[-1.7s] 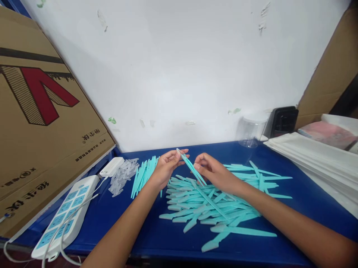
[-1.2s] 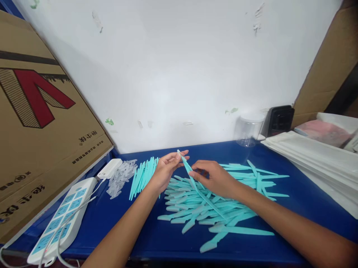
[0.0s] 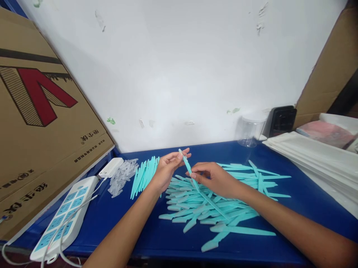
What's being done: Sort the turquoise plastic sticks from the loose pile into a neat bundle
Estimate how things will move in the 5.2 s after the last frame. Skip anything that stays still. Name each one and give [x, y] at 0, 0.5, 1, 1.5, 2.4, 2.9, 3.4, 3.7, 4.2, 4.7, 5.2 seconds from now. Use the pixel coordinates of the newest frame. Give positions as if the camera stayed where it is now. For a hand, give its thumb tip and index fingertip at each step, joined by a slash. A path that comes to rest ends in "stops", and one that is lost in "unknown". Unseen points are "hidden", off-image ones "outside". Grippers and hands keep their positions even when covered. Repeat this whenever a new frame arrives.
small bunch of turquoise sticks: [190, 169] [192, 169] [193, 168] [195, 163] [195, 165] [196, 164] [199, 163] [199, 163] [196, 162] [194, 165] [188, 164]
few clear plastic caps: hidden [182, 155] [182, 155] [161, 147] [180, 153] [176, 151] [120, 161] [119, 162] hidden hidden hidden
left hand: [183, 155]/[188, 156] [184, 155]/[190, 158] [184, 155]/[190, 156] [160, 143]/[165, 145] [180, 153]/[184, 152] [171, 147]/[175, 146] [125, 162]/[123, 162] [124, 168]/[122, 164] [187, 158]/[190, 159] [194, 163]/[198, 163] [188, 158]/[191, 160]
right hand: [191, 174]/[194, 183] [193, 174]/[197, 181] [194, 170]/[196, 179] [196, 166]/[196, 174] [195, 167]/[194, 175] [197, 165]/[196, 173] [199, 163]/[199, 171] [199, 164]/[198, 170] [196, 165]/[195, 172] [193, 170]/[201, 179] [194, 169]/[198, 173]

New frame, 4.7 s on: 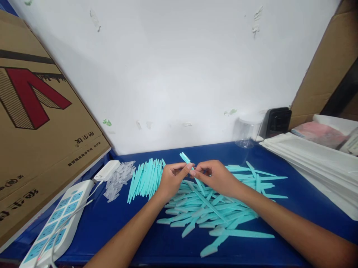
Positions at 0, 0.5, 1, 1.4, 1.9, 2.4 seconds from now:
small bunch of turquoise sticks: [192, 167] [185, 166] [168, 164] [151, 172] hidden hidden
left hand: [192, 165]/[196, 166] [186, 161]/[189, 163] [171, 155]/[172, 159] [152, 163]/[150, 165] [153, 166]/[149, 164] [171, 163]/[171, 162]
right hand: [191, 173]/[199, 182] [192, 172]/[196, 175] [194, 173]/[194, 179] [197, 170]/[197, 175] [197, 170]/[197, 175] [197, 175]/[202, 178]

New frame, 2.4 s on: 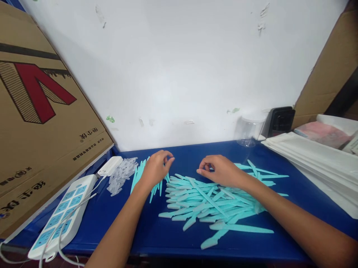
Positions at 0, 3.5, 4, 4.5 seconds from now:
pair of turquoise sticks: hidden hidden [206, 174] [204, 164]
right hand: [198, 171]/[203, 174] [201, 181]/[208, 180] [201, 178]/[206, 178] [200, 166]/[204, 167]

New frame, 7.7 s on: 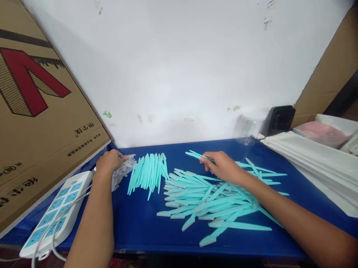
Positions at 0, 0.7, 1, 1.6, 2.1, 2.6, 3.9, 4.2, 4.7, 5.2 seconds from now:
neat bundle of turquoise sticks: [148, 172] [148, 172] [148, 172] [148, 172] [148, 172] [148, 172] [156, 172] [161, 171] stops
pair of turquoise sticks: [202, 157] [195, 159] [192, 162] [193, 162] [186, 162] [134, 173] hidden hidden hidden hidden
pile of clear plastic caps: [123, 170] [123, 170] [123, 170] [123, 170] [123, 170] [123, 170] [123, 170] [123, 170] [114, 173] [123, 169]
left hand: [129, 158]/[122, 160] [193, 160]/[195, 166] [191, 159]/[190, 169] [192, 159]/[193, 168] [185, 154]/[186, 163] [139, 163]/[132, 171] [144, 168]/[141, 171] [147, 164]/[145, 169] [143, 158]/[146, 157] [135, 163]/[130, 164]
right hand: [202, 158]/[204, 167] [195, 160]/[195, 171] [194, 163]/[193, 174] [197, 164]/[186, 155] [195, 168]/[186, 153] [198, 163]/[191, 160] [198, 165]/[194, 169] [198, 165]/[194, 169] [198, 165]/[194, 169] [198, 165]/[196, 171]

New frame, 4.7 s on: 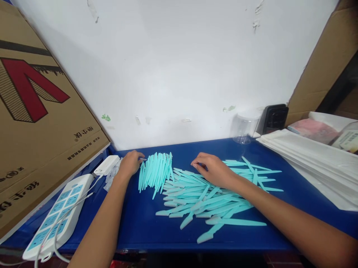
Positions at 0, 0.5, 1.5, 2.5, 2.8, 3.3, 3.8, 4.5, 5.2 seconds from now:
pile of clear plastic caps: [113, 174] [122, 171] [119, 173] stops
fanned handful of turquoise sticks: hidden hidden [189, 174] [192, 170] [194, 169] [196, 161] [201, 158] [195, 161] [197, 155]
small cluster of turquoise sticks: hidden hidden [186, 178] [188, 173] [191, 174] stops
single turquoise stick: hidden hidden hidden hidden hidden [190, 161] [175, 146] [195, 154] [189, 162]
left hand: [142, 160]/[145, 158] [134, 165]/[130, 166] [171, 168]/[174, 158] [173, 164]/[174, 158] [179, 169]/[181, 165] [179, 162]/[178, 168] [165, 151]/[166, 157] [181, 159]/[183, 164] [178, 158]/[174, 167]
right hand: [195, 165]/[192, 169] [195, 165]/[193, 171] [192, 183]/[189, 173] [196, 174]/[198, 173] [197, 170]/[199, 171] [195, 164]/[199, 167] [199, 160]/[196, 158] [194, 163]/[190, 160] [197, 155]/[198, 157]

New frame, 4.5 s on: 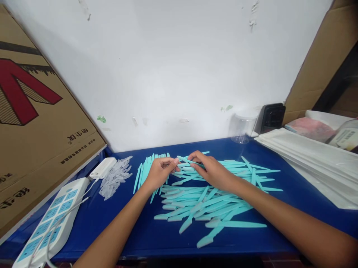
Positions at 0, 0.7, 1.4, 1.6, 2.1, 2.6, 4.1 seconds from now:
fanned handful of turquoise sticks: [194, 163] [195, 156] [204, 145] [201, 149] [195, 158] [201, 151] [193, 152]
single turquoise stick: [193, 156] [187, 164] [183, 158] [187, 165] [201, 188] [200, 184] [185, 162]
few clear plastic caps: hidden hidden hidden hidden hidden [181, 164] [167, 153]
left hand: [179, 161]/[181, 166] [176, 160]/[172, 169] [168, 154]/[166, 166] [173, 158]/[169, 168] [186, 169]/[182, 176] [184, 166]/[180, 176] [167, 154]/[166, 161]
right hand: [192, 164]/[188, 162] [196, 157]/[196, 159] [204, 145]/[203, 149] [202, 148]/[199, 150] [195, 158]/[190, 157] [203, 154]/[196, 157] [195, 154]/[195, 161]

